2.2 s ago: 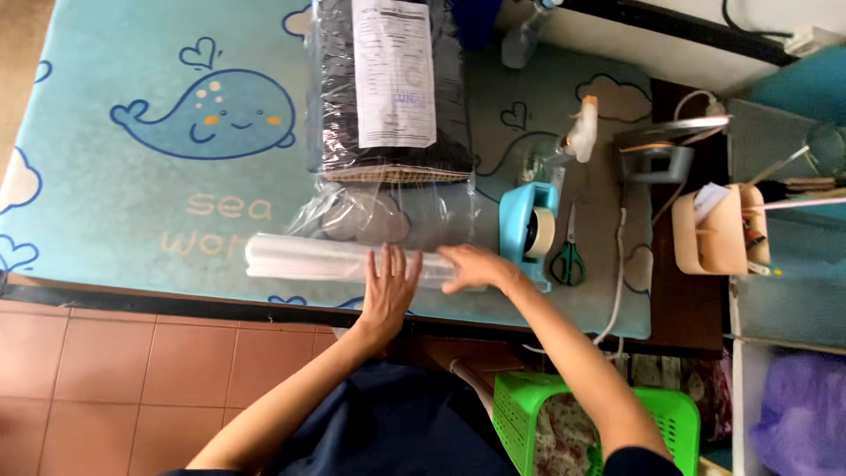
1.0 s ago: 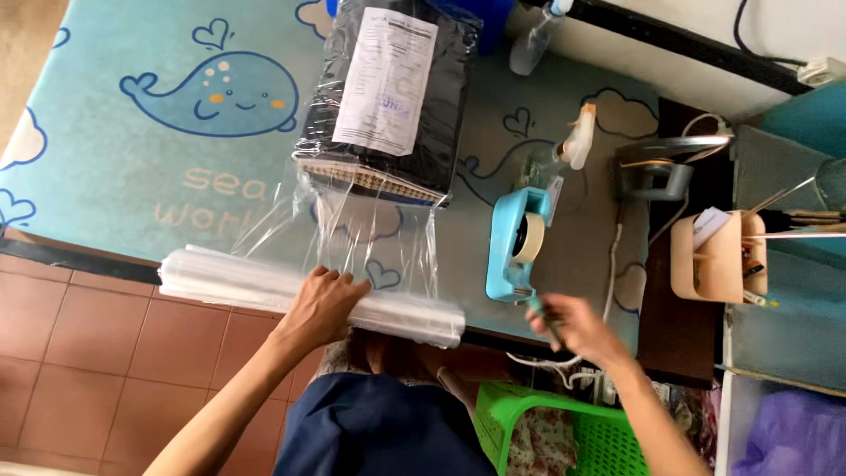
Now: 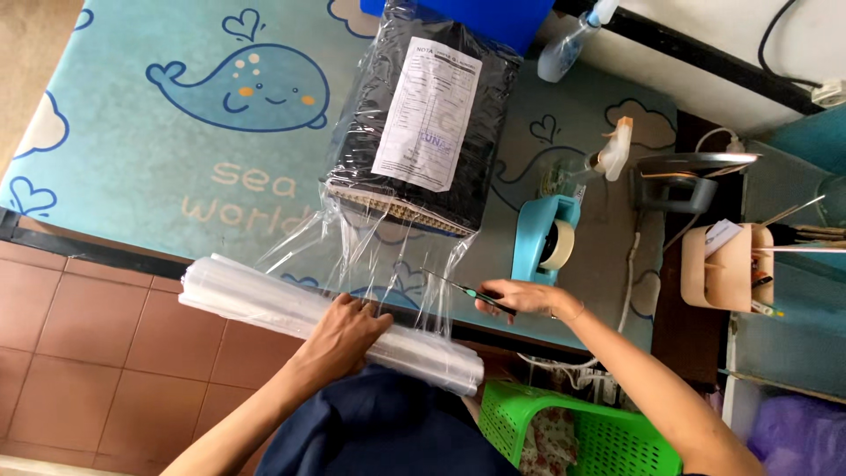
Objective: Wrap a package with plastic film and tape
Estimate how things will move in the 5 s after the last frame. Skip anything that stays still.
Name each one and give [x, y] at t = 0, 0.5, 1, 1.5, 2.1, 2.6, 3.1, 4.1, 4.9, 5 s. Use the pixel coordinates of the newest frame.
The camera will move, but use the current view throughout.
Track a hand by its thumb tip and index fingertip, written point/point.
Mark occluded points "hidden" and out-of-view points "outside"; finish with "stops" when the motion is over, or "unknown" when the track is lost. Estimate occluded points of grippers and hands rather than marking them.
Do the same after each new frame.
green-handled scissors: [471, 292] [463, 289] [463, 290] [456, 287] [447, 281] [437, 276] [433, 275] [413, 279] [401, 279] [398, 277]
left hand: [356, 347]/[379, 331] [353, 353]/[378, 330] [354, 352]/[389, 287] [362, 358]/[395, 278] [353, 343]/[391, 271] [357, 336]/[390, 272] [364, 342]/[391, 274] [355, 344]/[379, 294] [366, 353]/[378, 301] [367, 352]/[377, 301]
right hand: [482, 309]/[480, 310] [465, 309]/[476, 303] [465, 306]/[473, 301] [458, 308]/[466, 301] [448, 301]/[462, 296] [439, 295]/[456, 290] [438, 293]/[443, 288] [412, 296]/[427, 294] [404, 293]/[410, 292] [399, 290]/[410, 290]

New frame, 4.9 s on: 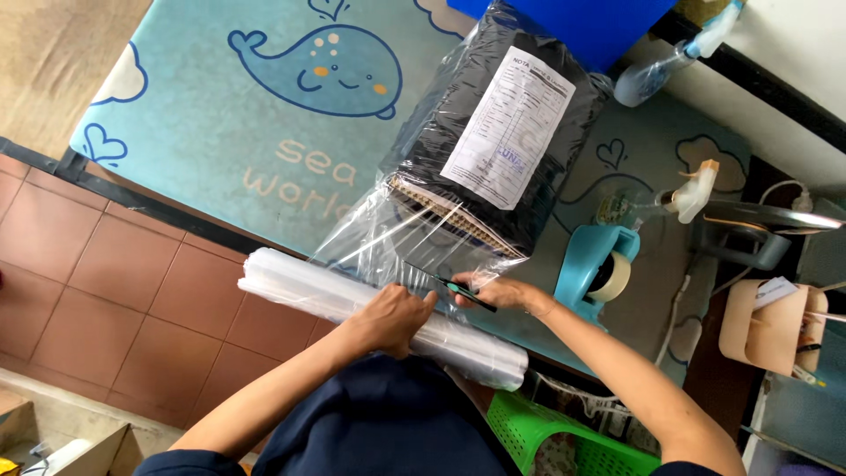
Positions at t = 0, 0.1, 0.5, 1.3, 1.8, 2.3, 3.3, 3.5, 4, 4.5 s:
roll of clear plastic film: [383, 320] [384, 320] [384, 316] [385, 323] [382, 315] [383, 316] [95, 86] [149, 40] [258, 99] [252, 109]
green-handled scissors: [452, 287] [448, 284] [437, 274] [429, 269] [412, 259] [383, 241] [316, 222] [313, 143] [294, 93] [302, 103]
left hand: [405, 353]/[424, 304] [407, 353]/[423, 303] [404, 342]/[422, 307] [402, 339]/[420, 314] [400, 340]/[419, 309] [401, 337]/[423, 305] [120, 81]/[92, 55] [185, 45]/[133, 6] [288, 101]/[237, 70] [366, 105]/[357, 73]
right hand: [452, 301]/[455, 299] [447, 297]/[455, 297] [434, 290]/[447, 289] [427, 288]/[447, 290] [412, 273]/[431, 280] [383, 258]/[396, 265] [316, 237]/[309, 246] [293, 167]/[295, 179] [290, 128]/[295, 129] [368, 195]/[379, 171]

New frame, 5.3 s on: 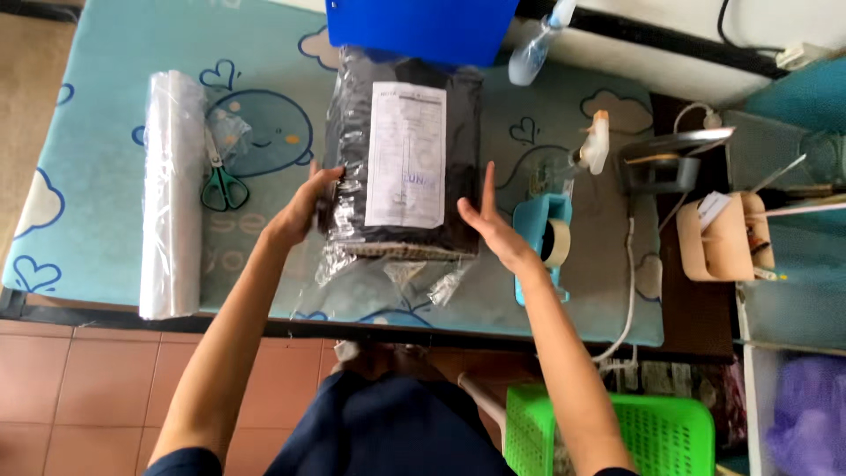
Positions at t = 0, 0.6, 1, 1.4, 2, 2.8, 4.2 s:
plastic-wrapped stack of folded clothes: [403, 161] [403, 149] [400, 139] [399, 144] [409, 158] [414, 157] [404, 163]
left hand: [344, 166]/[316, 159] [411, 183]/[408, 142] [411, 186]/[408, 147] [398, 292]/[384, 195] [390, 255]/[385, 225] [436, 255]/[443, 220] [319, 192]/[331, 196]
right hand: [456, 197]/[487, 161] [414, 178]/[412, 142] [413, 179]/[418, 148] [493, 246]/[483, 235] [409, 300]/[428, 263] [429, 255]/[441, 219] [485, 148]/[465, 171]

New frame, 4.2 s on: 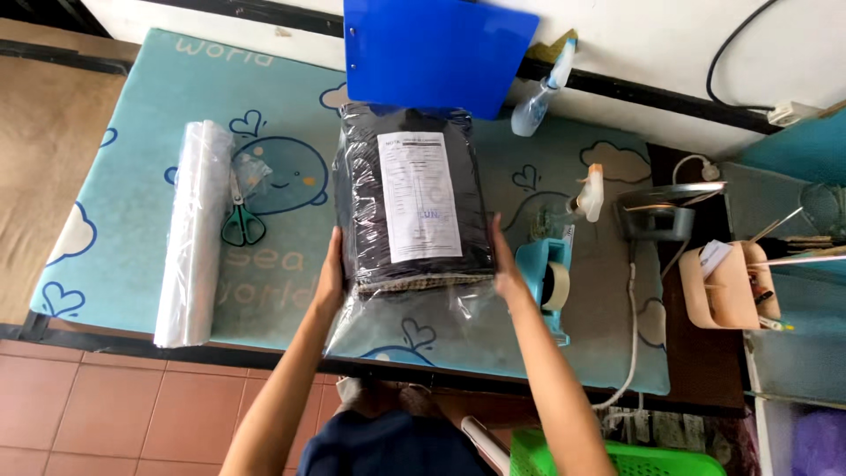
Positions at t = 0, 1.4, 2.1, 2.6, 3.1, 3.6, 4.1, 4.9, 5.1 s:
plastic-wrapped stack of folded clothes: [415, 201] [437, 231] [432, 230] [427, 229] [440, 234] [438, 232] [441, 238] [438, 232] [436, 231]
left hand: [336, 225]/[346, 229] [387, 242]/[353, 215] [447, 351]/[434, 300] [443, 319]/[440, 237] [425, 243]/[434, 200] [437, 311]/[419, 214] [438, 308]/[431, 239] [448, 307]/[420, 251] [446, 305]/[421, 250]
right hand: [489, 191]/[472, 210] [499, 246]/[532, 208] [584, 195]/[618, 192] [429, 138]/[435, 154] [441, 241]/[427, 217] [456, 251]/[431, 226] [469, 264]/[438, 235] [506, 252]/[539, 223] [581, 292]/[587, 276]

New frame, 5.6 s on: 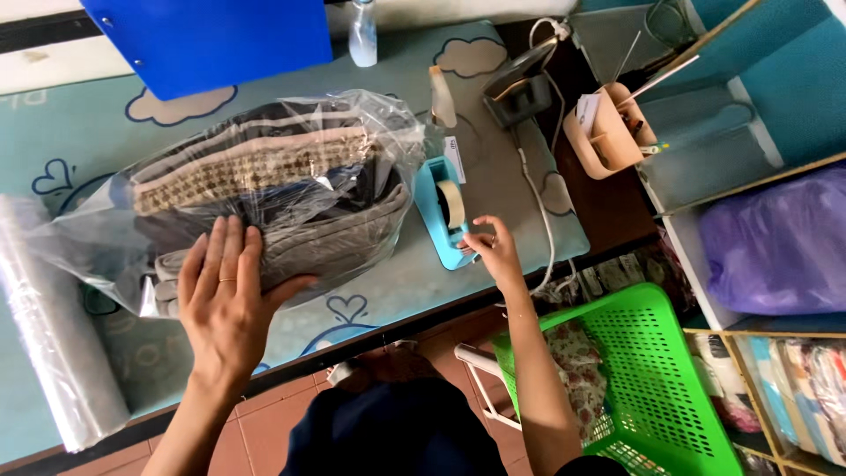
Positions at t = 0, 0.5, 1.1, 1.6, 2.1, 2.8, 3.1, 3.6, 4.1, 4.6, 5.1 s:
left hand: [317, 277]/[256, 234] [316, 274]/[254, 235] [316, 281]/[251, 239] [313, 282]/[248, 237] [262, 267]/[232, 242] [305, 290]/[230, 234] [413, 339]/[417, 322] [462, 307]/[463, 271] [463, 308]/[461, 273] [436, 322]/[423, 299] [188, 286]/[140, 257]
right hand: [461, 237]/[472, 222] [472, 263]/[488, 256] [468, 277]/[479, 285] [215, 220]/[256, 210] [268, 233]/[289, 232] [379, 274]/[417, 271] [472, 238]/[487, 226] [468, 232]/[479, 223] [463, 263]/[482, 253] [472, 279]/[474, 277] [224, 298]/[236, 213]

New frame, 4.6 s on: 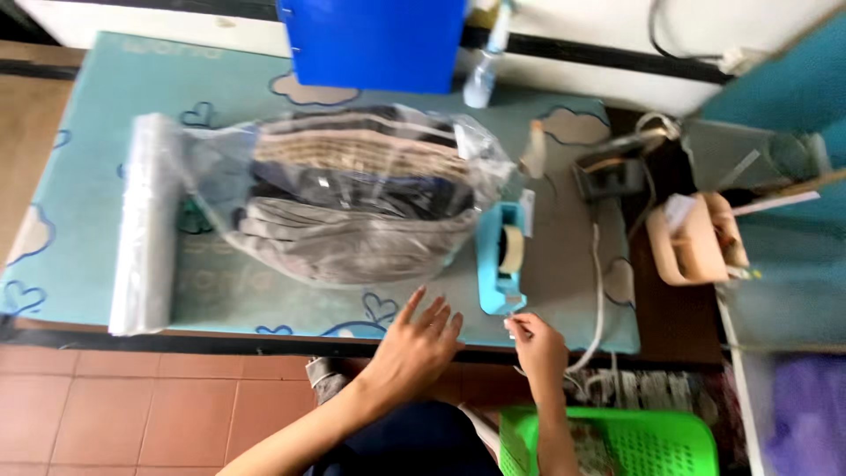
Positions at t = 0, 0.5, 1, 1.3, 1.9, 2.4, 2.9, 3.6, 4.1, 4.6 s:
left hand: [462, 343]/[458, 317] [281, 213]/[257, 177] [194, 211]/[183, 208] [256, 195]/[129, 143] [207, 196]/[139, 150] [205, 190]/[143, 149] [207, 193]/[133, 150] [481, 360]/[505, 332] [489, 346]/[509, 312] [489, 346]/[508, 316]
right hand: [509, 323]/[511, 323] [305, 231]/[349, 160] [264, 215]/[296, 164] [266, 224]/[289, 177] [269, 200]/[269, 179] [264, 205]/[273, 205] [265, 249]/[306, 256] [523, 283]/[533, 273] [529, 285]/[548, 289] [511, 306]/[538, 309]

